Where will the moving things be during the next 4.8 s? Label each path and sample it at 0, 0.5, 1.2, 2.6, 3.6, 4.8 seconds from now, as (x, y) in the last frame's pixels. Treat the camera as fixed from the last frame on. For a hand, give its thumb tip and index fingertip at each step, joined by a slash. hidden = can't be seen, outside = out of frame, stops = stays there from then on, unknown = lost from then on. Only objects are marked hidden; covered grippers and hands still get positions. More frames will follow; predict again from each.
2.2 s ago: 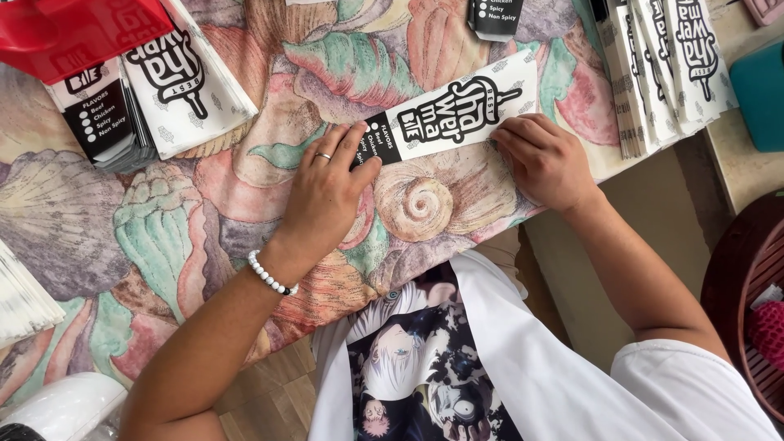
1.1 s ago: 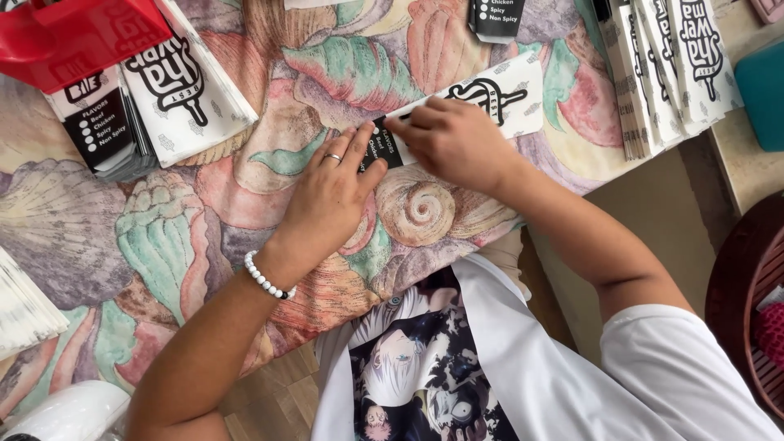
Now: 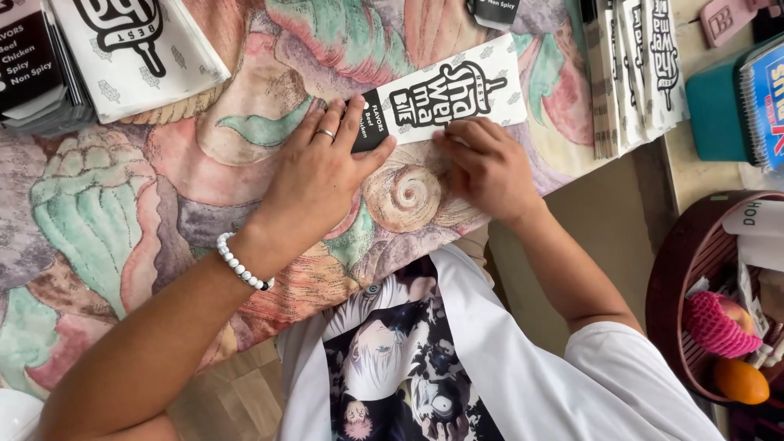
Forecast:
left hand: (342, 159)/(395, 139) (349, 154)/(372, 136) (380, 140)/(402, 127) (347, 149)/(362, 118) (355, 166)/(391, 153) (351, 96)/(351, 97)
right hand: (444, 146)/(433, 136) (509, 133)/(500, 127) (515, 120)/(498, 127) (432, 125)/(419, 118) (404, 126)/(381, 94) (629, 42)/(616, 54)

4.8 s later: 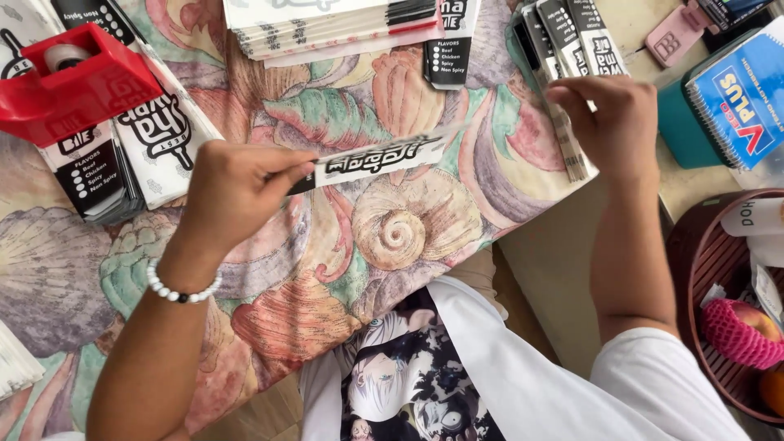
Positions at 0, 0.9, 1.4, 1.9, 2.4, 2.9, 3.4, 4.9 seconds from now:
folded printed shawarma wrapper: (374, 160) (402, 186) (592, 90) (607, 83) stops
printed shawarma wrapper sheet: (331, 7) (331, 7) (331, 7) outside outside outside outside outside
left hand: (317, 166)/(319, 166) (356, 182)/(332, 194) outside (283, 20)/(282, 12) outside outside outside outside
right hand: (545, 87)/(541, 96) (416, 186)/(427, 182) (614, 53)/(628, 59) (349, 27)/outside outside outside outside unknown

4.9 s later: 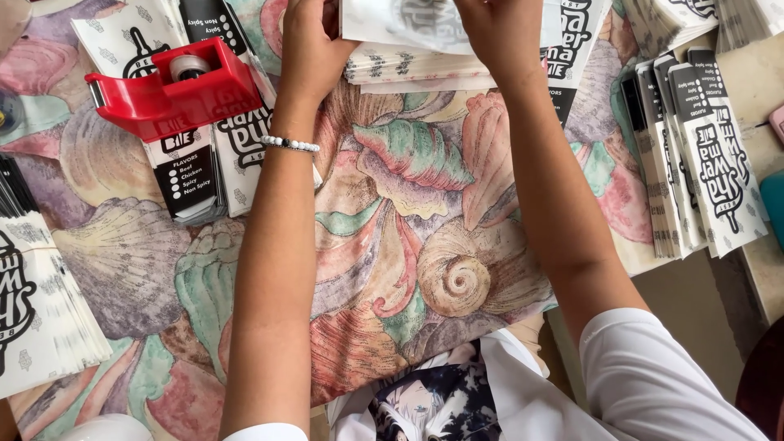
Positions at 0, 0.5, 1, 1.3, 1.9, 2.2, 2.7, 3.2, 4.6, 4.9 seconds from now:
printed shawarma wrapper sheet: (435, 17) outside outside outside (459, 111) (468, 104) (464, 105) (460, 102) (472, 243) (463, 236)
small white round container: hidden hidden outside outside (444, 3) hidden hidden hidden hidden hidden

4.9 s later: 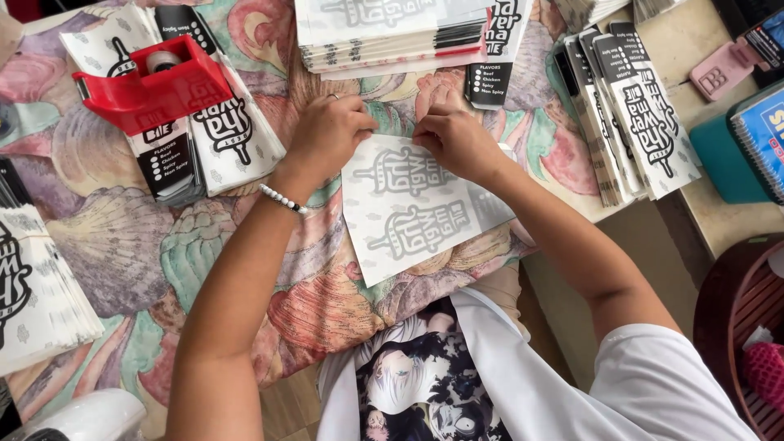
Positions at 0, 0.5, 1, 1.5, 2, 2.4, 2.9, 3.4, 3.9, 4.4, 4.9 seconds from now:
left hand: (368, 134)/(373, 130) (365, 141)/(364, 140) (356, 141)/(360, 148) (363, 140)/(363, 152) (343, 134)/(353, 127) (370, 169)/(381, 141) (370, 174)/(380, 144) (372, 174)/(395, 143) (377, 171)/(407, 147) (371, 172)/(410, 143) (378, 174)/(410, 143)
right hand: (417, 139)/(418, 137) (418, 144)/(420, 143) (429, 148)/(410, 145) (426, 149)/(398, 147) (424, 149)/(394, 145) (454, 146)/(446, 154) (479, 152)/(470, 154) (481, 159)/(456, 151) (475, 164)/(450, 152) (499, 172)/(477, 152) (485, 152)/(467, 146)

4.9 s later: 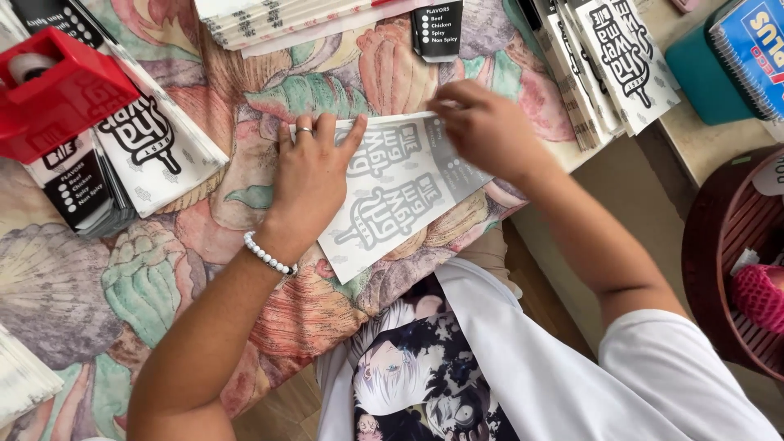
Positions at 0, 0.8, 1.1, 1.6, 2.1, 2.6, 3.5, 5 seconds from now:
printed shawarma wrapper sheet: (394, 181) (392, 183) (388, 180) (389, 184) (425, 146) (451, 103) (422, 138) (402, 124)
left hand: (332, 158)/(361, 117) (322, 148)/(343, 125) (318, 147)/(339, 126) (398, 158)/(382, 103) (403, 129)/(405, 105) (392, 107)/(392, 103) (330, 140)/(329, 126) (301, 162)/(295, 149)
right hand: (445, 115)/(424, 111) (381, 150)/(372, 139) (410, 151)/(405, 138) (459, 139)/(449, 109) (538, 126)/(561, 66) (465, 120)/(473, 101) (425, 88)/(439, 95) (459, 120)/(467, 65)

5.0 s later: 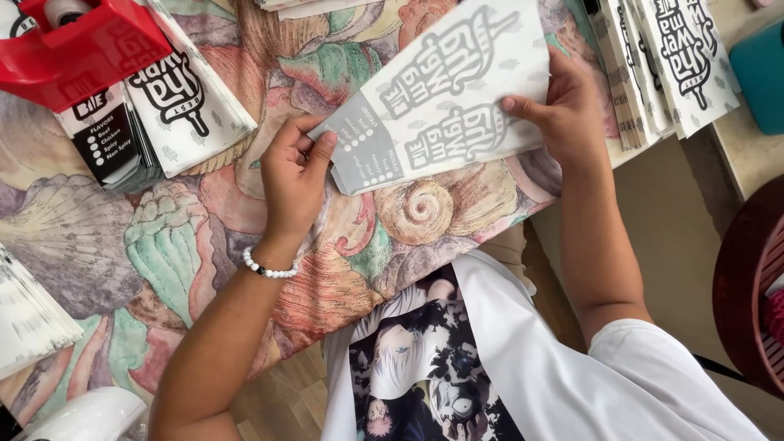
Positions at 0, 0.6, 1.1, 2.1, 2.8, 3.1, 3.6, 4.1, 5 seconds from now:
printed shawarma wrapper sheet: (441, 104) (435, 111) (442, 129) (442, 142) (438, 141) (436, 140) (442, 138) stops
left hand: (333, 135)/(328, 121) (325, 136)/(327, 121) (343, 175)/(354, 169) (365, 204)/(368, 197) (361, 200)/(366, 199) (363, 203)/(367, 202) (359, 201)/(368, 202) (357, 200)/(368, 203) (357, 211)/(404, 181)
right hand: (501, 106)/(517, 46) (502, 96)/(526, 51) (403, 222)/(401, 196) (401, 191)/(400, 188) (419, 180)/(416, 182) (439, 176)/(439, 177) (496, 159)/(491, 158) (503, 159)/(500, 156) (487, 167)/(465, 161)

